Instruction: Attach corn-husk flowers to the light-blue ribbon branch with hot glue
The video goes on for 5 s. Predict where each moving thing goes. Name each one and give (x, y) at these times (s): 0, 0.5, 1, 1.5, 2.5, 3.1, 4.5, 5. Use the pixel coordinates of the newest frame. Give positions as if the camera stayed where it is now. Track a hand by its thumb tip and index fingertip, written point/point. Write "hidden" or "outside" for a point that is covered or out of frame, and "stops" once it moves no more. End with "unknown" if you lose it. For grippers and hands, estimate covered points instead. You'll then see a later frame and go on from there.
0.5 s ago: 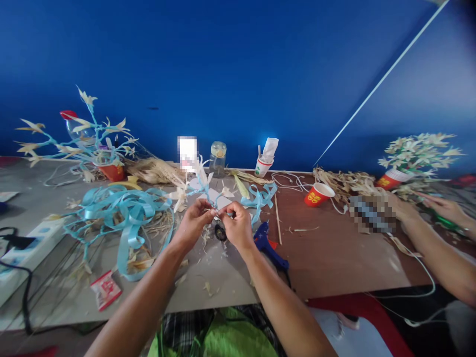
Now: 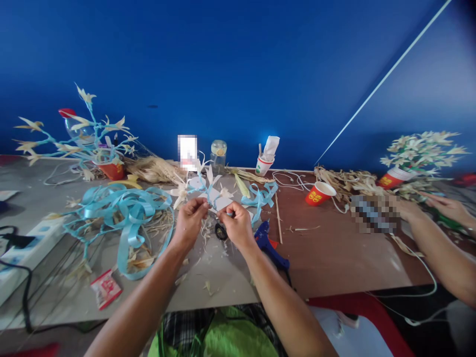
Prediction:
light-blue ribbon branch with corn-husk flowers: (204, 191) (210, 191) (201, 198) (204, 194) (208, 190) (208, 192) (210, 191) (214, 196)
left hand: (210, 203)/(210, 204) (211, 203)/(208, 205) (211, 213)/(212, 212) (215, 209)/(216, 205) stops

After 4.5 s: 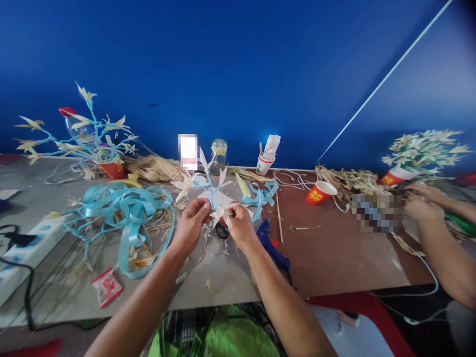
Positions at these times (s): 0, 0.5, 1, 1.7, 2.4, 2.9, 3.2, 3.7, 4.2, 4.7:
blue hot glue gun: (269, 244) (269, 244) (269, 244) (269, 244) (269, 244) (265, 237) (264, 237) (288, 229) (251, 229) (243, 229)
left hand: (212, 205)/(211, 204) (214, 207)/(215, 209) (214, 209)/(217, 211) (217, 213)/(213, 210) (222, 216)/(216, 214) (216, 210)/(215, 209) (212, 209)/(210, 209) stops
right hand: (219, 214)/(230, 216) (219, 218)/(230, 218) (218, 218)/(229, 218) (219, 219)/(225, 222) (230, 213)/(231, 221) (263, 244)/(266, 231) (266, 251)/(269, 228) (289, 239)/(287, 240) (247, 242)/(240, 240) (239, 241)/(242, 250)

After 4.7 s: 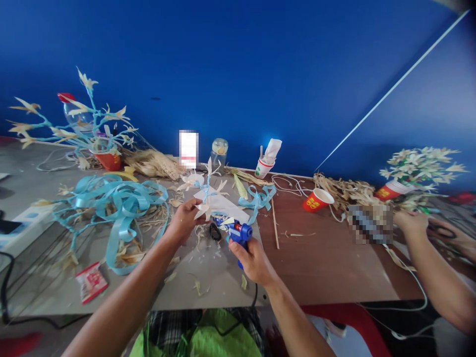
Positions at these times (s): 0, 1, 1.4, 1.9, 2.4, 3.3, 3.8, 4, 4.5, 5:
light-blue ribbon branch with corn-husk flowers: (206, 191) (204, 190) (205, 190) (212, 192) (213, 191) (208, 191) (210, 191) (211, 191) (224, 199) (227, 202)
blue hot glue gun: (237, 231) (241, 239) (266, 248) (278, 239) stops
left hand: (209, 208)/(206, 210) (205, 206)/(204, 207) (208, 206)/(205, 206) (211, 209)/(210, 211) (208, 214)/(210, 209) (209, 203)/(209, 209) (213, 210)/(212, 211) (214, 209)/(214, 208) (222, 213)/(219, 217) (225, 221)/(222, 223)
right hand: (232, 243)/(234, 252) (239, 250)/(239, 257) (264, 258)/(275, 257) (220, 216)/(216, 208) (216, 217)/(211, 217) (214, 221)/(207, 220) (226, 222)/(221, 217) (242, 208)/(237, 208) (225, 212)/(223, 208) (225, 209)/(223, 208)

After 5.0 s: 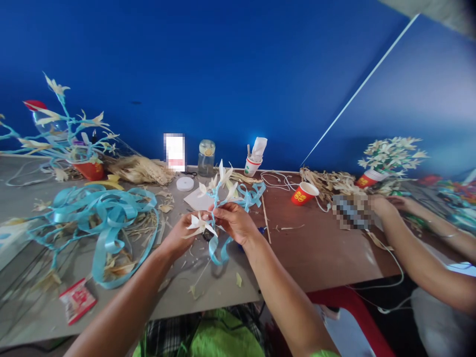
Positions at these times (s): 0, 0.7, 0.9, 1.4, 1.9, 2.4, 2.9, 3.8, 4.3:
light-blue ribbon branch with corn-husk flowers: (215, 203) (216, 202) (217, 199) (230, 195) (209, 196) (203, 195) (193, 200) (185, 201) (188, 202)
left hand: (215, 223)/(212, 225) (213, 222)/(213, 218) (210, 216)/(210, 216) (210, 214)/(214, 214) (210, 212)/(210, 214) (208, 213)/(207, 212) (204, 210)/(202, 212) (204, 211)/(203, 210) (208, 213)/(203, 215)
right hand: (213, 211)/(212, 210) (210, 210)/(209, 213) (211, 206)/(216, 213) (223, 202)/(226, 206) (212, 207)/(209, 207) (206, 218)/(210, 223) (212, 217)/(207, 217) (212, 220)/(209, 223) (210, 221)/(209, 220)

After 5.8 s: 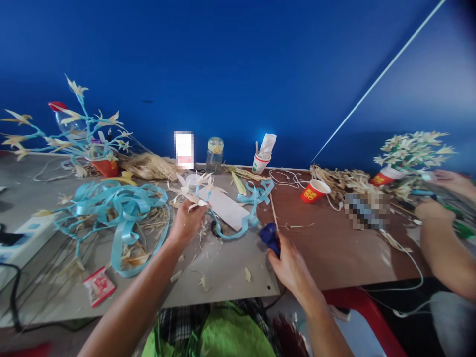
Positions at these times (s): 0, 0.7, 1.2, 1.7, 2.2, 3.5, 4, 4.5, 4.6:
blue hot glue gun: (270, 238) (241, 217) (235, 214) (233, 217) (232, 219) (247, 218) (243, 217) (246, 220) (246, 216)
right hand: (273, 249)/(274, 232) (240, 229)/(235, 229) (234, 229)/(233, 208) (233, 232)/(232, 210) (233, 234)/(227, 223) (245, 230)/(238, 230) (242, 231)/(236, 231) (242, 234)/(236, 230) (242, 233)/(236, 227)

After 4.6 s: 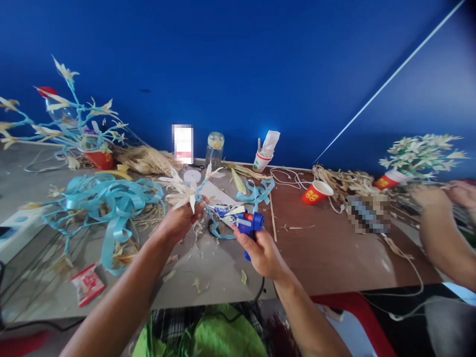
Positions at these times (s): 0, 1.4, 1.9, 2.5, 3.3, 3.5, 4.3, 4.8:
light-blue ribbon branch with corn-husk flowers: (193, 192) (199, 191) stops
blue hot glue gun: (245, 220) (248, 226) (247, 231) (242, 232) (245, 230) (245, 233) (243, 234) (258, 228)
right hand: (240, 236)/(233, 228) (243, 240)/(236, 237) (241, 242)/(235, 237) (237, 245)/(231, 229) (238, 244)/(232, 231) (238, 246)/(232, 231) (240, 248)/(234, 237) (251, 241)/(252, 250)

